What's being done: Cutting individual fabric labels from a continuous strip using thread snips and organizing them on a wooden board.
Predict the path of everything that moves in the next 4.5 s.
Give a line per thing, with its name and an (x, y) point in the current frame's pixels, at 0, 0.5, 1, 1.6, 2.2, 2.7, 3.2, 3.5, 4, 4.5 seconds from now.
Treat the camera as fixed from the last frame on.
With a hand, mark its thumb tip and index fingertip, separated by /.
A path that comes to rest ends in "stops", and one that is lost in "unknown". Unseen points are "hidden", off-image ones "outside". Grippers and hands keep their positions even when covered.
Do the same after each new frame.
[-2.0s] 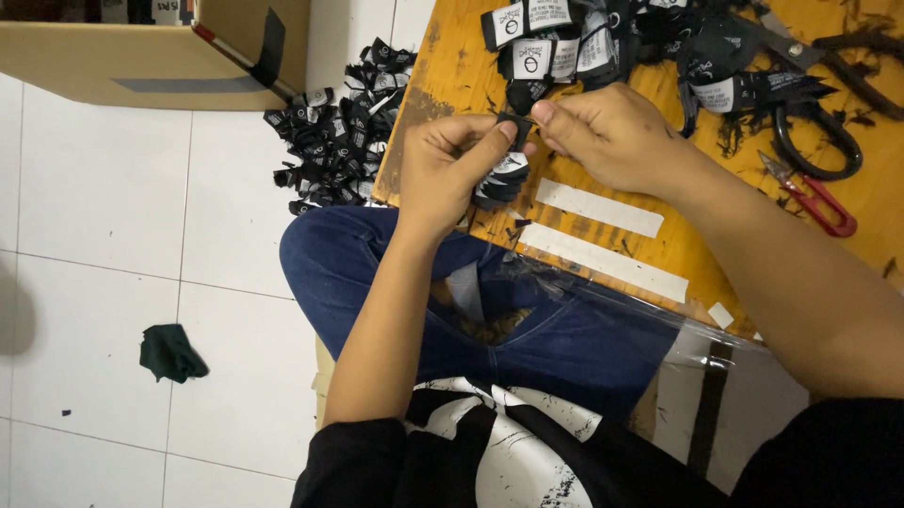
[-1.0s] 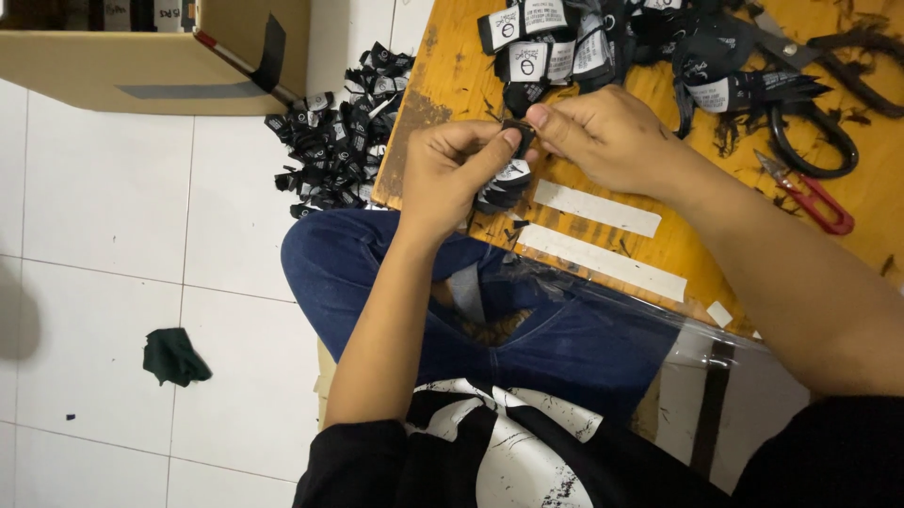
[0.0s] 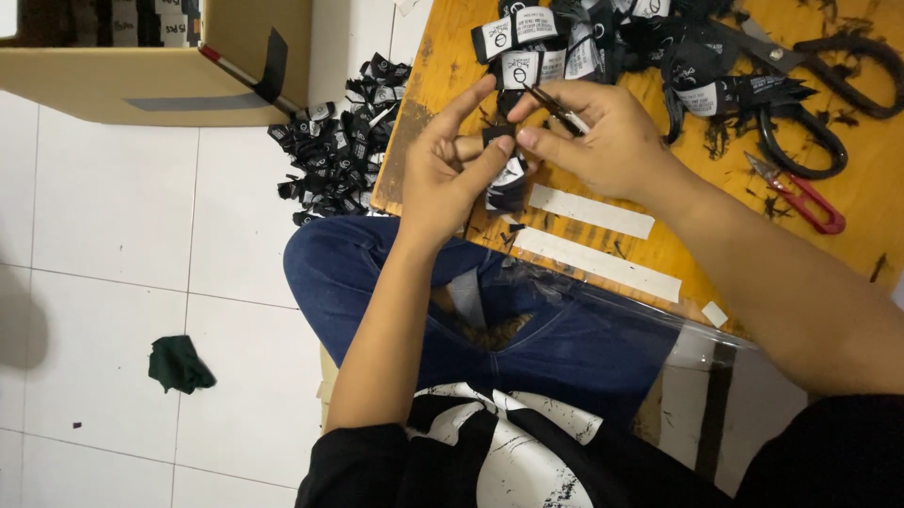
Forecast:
black and silver thread snips: (559, 111) (526, 134) (524, 138) (525, 140) hidden hidden hidden hidden hidden hidden
left hand: (504, 148)/(488, 82) (504, 154)/(498, 151) (504, 152)/(501, 151) (506, 155)/(500, 156) (511, 158)/(508, 156) stops
right hand: (523, 140)/(515, 120) (530, 123)/(548, 164) (526, 127)/(544, 168) (524, 132)/(525, 160) (524, 131)/(551, 170) (520, 136)/(526, 165) stops

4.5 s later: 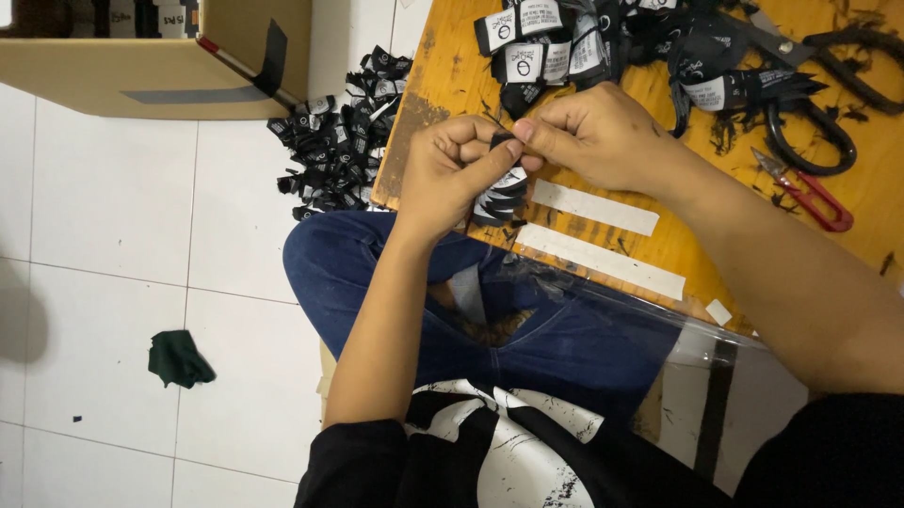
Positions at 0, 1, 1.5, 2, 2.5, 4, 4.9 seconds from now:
bundle of black and white fabric labels: (501, 185) (513, 177) (522, 163) (518, 148) (519, 148) (496, 165) (496, 163)
black and silver thread snips: hidden (569, 105) (579, 110) (585, 135) (591, 105) (536, 129) (536, 128)
left hand: (514, 151)/(514, 146) (521, 148)/(508, 104) (538, 184)/(506, 90) (519, 168)/(499, 99) (519, 169)/(512, 123) (504, 144)/(504, 133) (502, 141)/(506, 126)
right hand: (517, 134)/(527, 160) (536, 129)/(530, 125) (541, 141)/(538, 128) (548, 170)/(549, 161) (546, 144)/(551, 128) (540, 117)/(564, 164) (540, 117)/(561, 164)

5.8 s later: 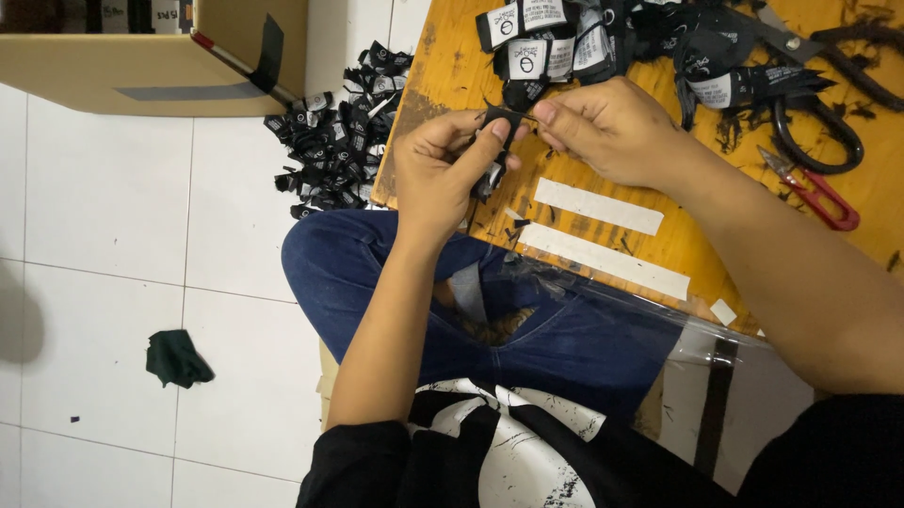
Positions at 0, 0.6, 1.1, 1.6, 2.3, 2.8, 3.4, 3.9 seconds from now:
right hand: (539, 111)/(560, 157) (538, 115)/(559, 158) (537, 117)/(558, 160) (537, 115)/(552, 157) (535, 117)/(556, 158) (537, 113)/(557, 155) (533, 119)/(541, 149) (539, 110)/(558, 157)

